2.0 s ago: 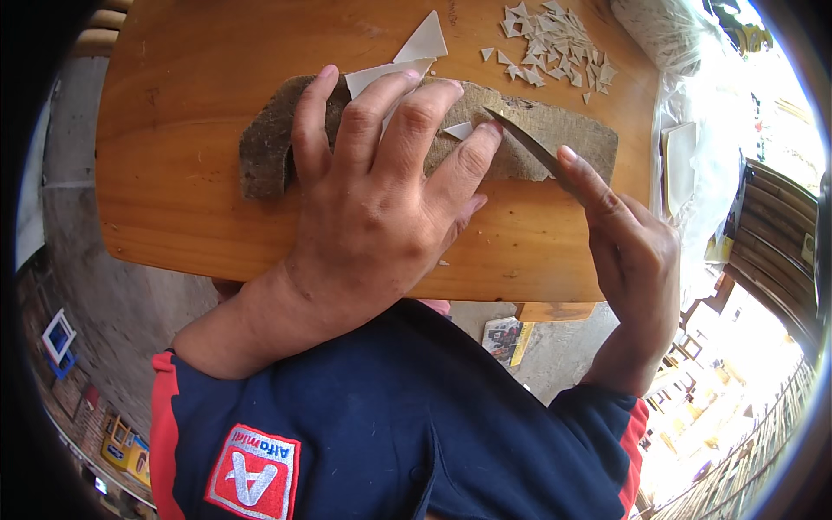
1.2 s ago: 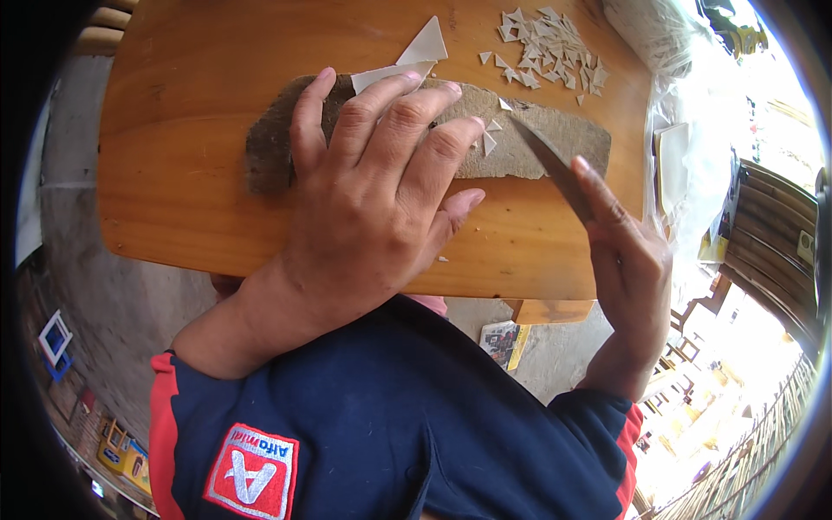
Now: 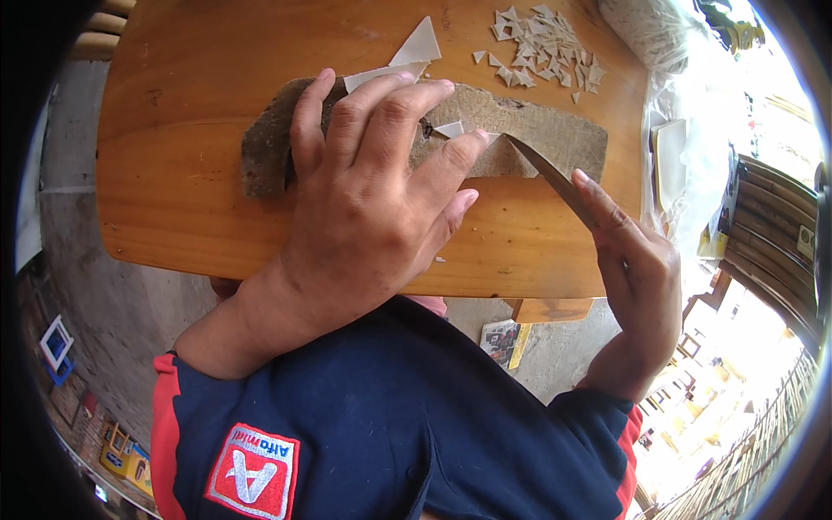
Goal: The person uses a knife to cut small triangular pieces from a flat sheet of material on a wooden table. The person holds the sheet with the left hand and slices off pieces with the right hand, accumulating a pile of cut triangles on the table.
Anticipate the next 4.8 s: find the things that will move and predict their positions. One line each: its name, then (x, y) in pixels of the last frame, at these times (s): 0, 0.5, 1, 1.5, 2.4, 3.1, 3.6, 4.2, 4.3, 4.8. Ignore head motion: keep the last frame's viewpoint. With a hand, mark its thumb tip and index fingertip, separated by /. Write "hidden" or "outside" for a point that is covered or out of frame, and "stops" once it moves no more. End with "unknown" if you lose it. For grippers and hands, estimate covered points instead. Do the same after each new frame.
knife: (555, 179) (538, 183) (523, 181) (542, 199) (517, 195) (540, 163) (503, 167) (504, 169) (504, 169) (519, 186)
small white triangle piece: (450, 130) (450, 130) (450, 130) (450, 130) (448, 133) (466, 132) (464, 139) stops
left hand: (447, 191)/(469, 137) (448, 203)/(476, 156) (445, 201)/(471, 156) (446, 201)/(460, 158) (406, 160)/(416, 119) (423, 174)/(442, 141) (419, 173)/(438, 145) (424, 179)/(440, 148) (425, 180)/(441, 149) (418, 171)/(446, 144)
right hand: (607, 238)/(581, 181) (582, 244)/(559, 182) (571, 252)/(539, 189) (577, 252)/(566, 191) (573, 239)/(542, 181) (578, 227)/(560, 163) (553, 237)/(526, 174) (554, 242)/(526, 179) (553, 240)/(524, 174) (558, 249)/(541, 179)

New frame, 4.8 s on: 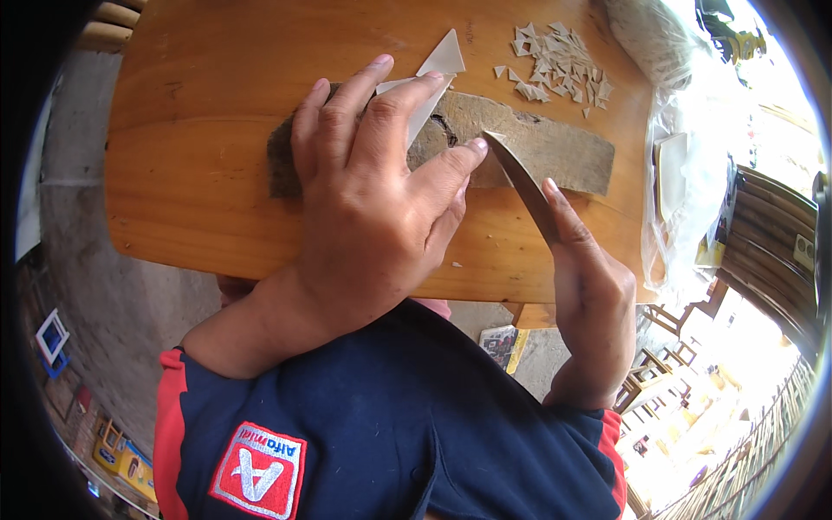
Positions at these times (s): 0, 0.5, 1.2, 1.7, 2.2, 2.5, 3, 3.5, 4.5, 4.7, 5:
knife: (528, 190) (537, 196) (551, 186) (547, 174) (539, 167) (533, 160) (559, 190) (552, 174) (528, 177) stops
left hand: (436, 171)/(463, 147) (434, 169)/(463, 136) (487, 196)/(495, 129) (488, 196)/(490, 132) (475, 193)/(484, 143) (473, 188)/(486, 141) (475, 181)/(483, 117) (449, 169)/(460, 134) (446, 169)/(460, 153) unknown
right hand: (562, 251)/(549, 183) (576, 247)/(557, 185) (579, 255)/(570, 192) (580, 245)/(566, 182) (585, 229)/(559, 166) (586, 224)/(557, 163) (591, 240)/(575, 185) (593, 219)/(570, 170) (583, 225)/(550, 166) stops

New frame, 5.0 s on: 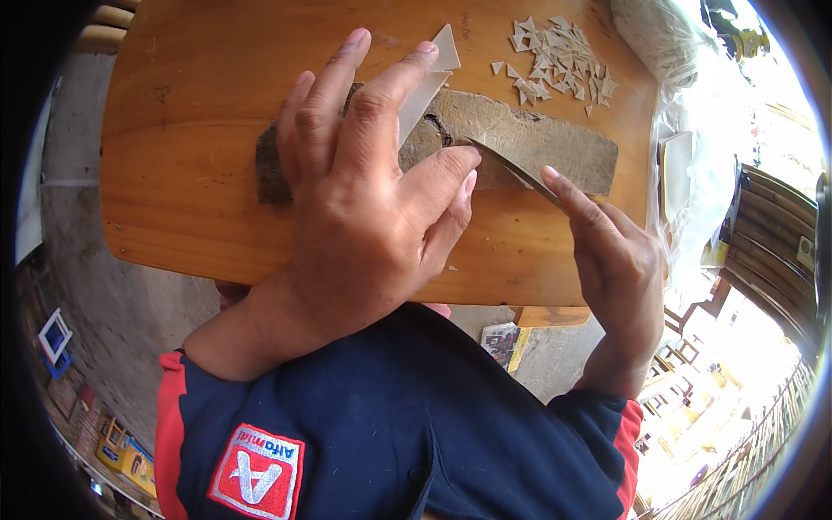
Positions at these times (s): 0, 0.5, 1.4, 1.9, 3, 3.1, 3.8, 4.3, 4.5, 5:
knife: (528, 179) (525, 196) (581, 173) (582, 178) (550, 177) (547, 177) (520, 174) (537, 206) (551, 223) (546, 223)
medium white triangular sheet: (445, 51) (445, 51) (445, 51) (440, 32) (502, 141) (504, 141) (505, 144) (507, 143) (509, 142) hidden
right hand: (583, 227)/(551, 173) (581, 233)/(551, 182) (591, 224)/(590, 174) (588, 230)/(591, 185) (575, 240)/(575, 178) (573, 241)/(572, 176) (559, 264)/(545, 180) (582, 288)/(558, 212) (588, 287)/(573, 221) (580, 285)/(568, 220)

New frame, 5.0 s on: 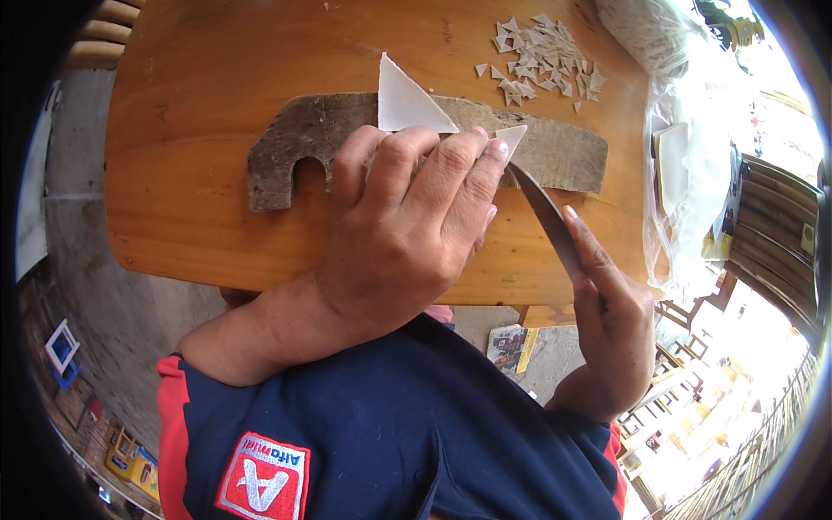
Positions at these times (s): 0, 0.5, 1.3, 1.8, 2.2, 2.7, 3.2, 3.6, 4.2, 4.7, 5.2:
knife: (550, 220) (556, 182) (545, 180) (543, 182) (543, 179) (559, 212) (568, 197) (559, 197) (538, 191) (533, 204) (575, 203)
left hand: (467, 204)/(494, 148) (467, 202)/(496, 148) (464, 205)/(495, 156) (461, 206)/(496, 157) (462, 207)/(495, 160) (465, 202)/(497, 154) (483, 209)/(507, 137) (483, 206)/(509, 147) (477, 202)/(505, 150) (478, 201)/(504, 147) (476, 207)/(516, 151)
right hand: (587, 280)/(571, 215) (605, 242)/(583, 182) (580, 246)/(567, 176) (577, 248)/(563, 175) (592, 244)/(561, 183) (594, 265)/(577, 208) (597, 261)/(586, 203) (590, 267)/(578, 201) (551, 270)/(560, 186) (545, 287)/(555, 200) (595, 268)/(593, 207)

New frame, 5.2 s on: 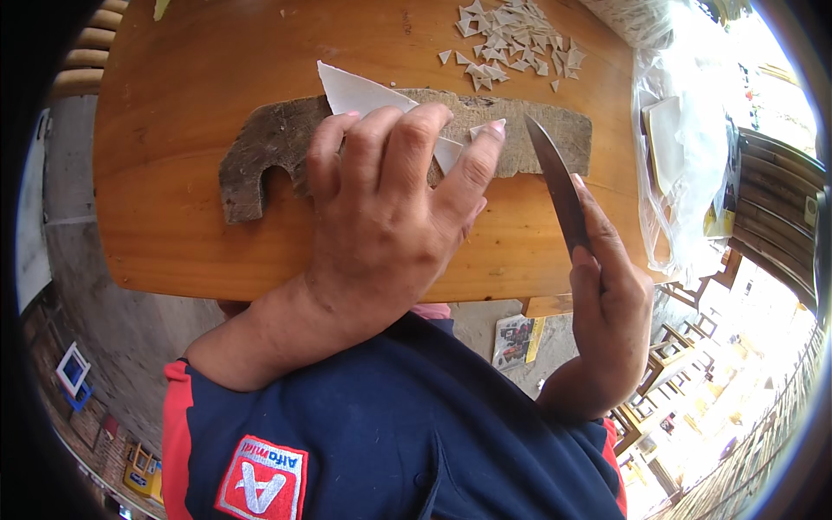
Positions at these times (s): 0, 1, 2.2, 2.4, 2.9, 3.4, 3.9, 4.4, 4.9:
knife: (560, 186) (552, 167) (579, 157) (560, 167) (557, 186) (558, 185) (561, 173) (537, 163) (535, 163)
small white triangle piece: (489, 130) (487, 136) (485, 143) (483, 145) (484, 144) (486, 147) (487, 135) stops
left hand: (456, 197)/(489, 136) (450, 203)/(488, 143) (454, 191)/(472, 133) (452, 190)/(468, 138) (454, 191)/(465, 152) (454, 191)/(473, 132) (454, 195)/(478, 136) (449, 191)/(472, 140) (451, 191)/(473, 142)
right hand: (587, 253)/(579, 189) (615, 227)/(577, 164) (614, 208)/(591, 155) (605, 211)/(577, 158) (604, 234)/(572, 174) (604, 232)/(575, 176) (600, 218)/(582, 172) (583, 217)/(553, 154) (587, 219)/(555, 161)

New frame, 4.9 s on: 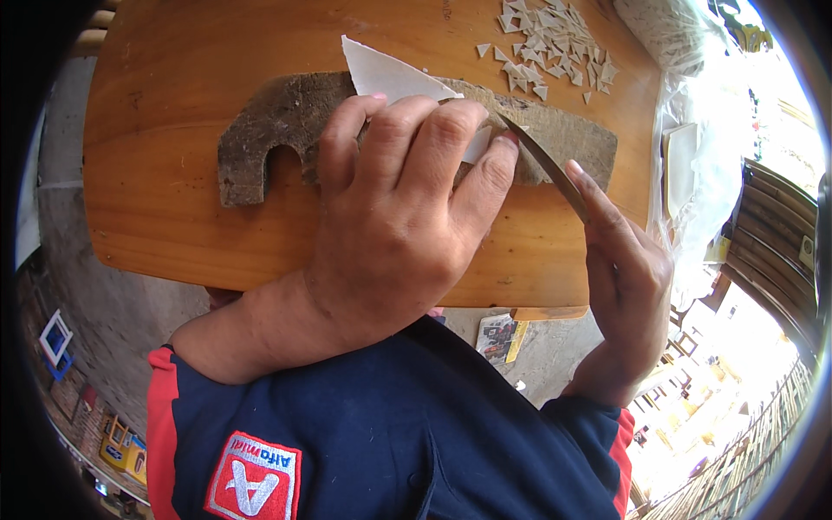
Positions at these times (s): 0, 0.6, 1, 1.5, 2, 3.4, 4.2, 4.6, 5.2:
knife: (553, 170) (577, 182) (564, 181) (592, 155) (549, 202) (581, 207) (543, 181) (536, 177) (575, 196)
small white triangle piece: (512, 138) (509, 145) (504, 155) (500, 156) (502, 161) (508, 164) (512, 138) (512, 140) (526, 137)
left hand: (466, 189)/(498, 142) (477, 185)/(499, 144) (463, 183)/(483, 156) (455, 176)/(471, 163) (448, 197)/(484, 172) (462, 190)/(492, 156) (468, 186)/(500, 139) (464, 186)/(497, 137) (471, 185)/(506, 124)
right hand: (597, 233)/(575, 171) (598, 233)/(590, 180) (599, 225)/(583, 170) (618, 213)/(610, 165) (584, 258)/(570, 196) (600, 264)/(596, 208) (564, 253)/(557, 190) (549, 259)/(557, 179) (590, 262)/(590, 204)

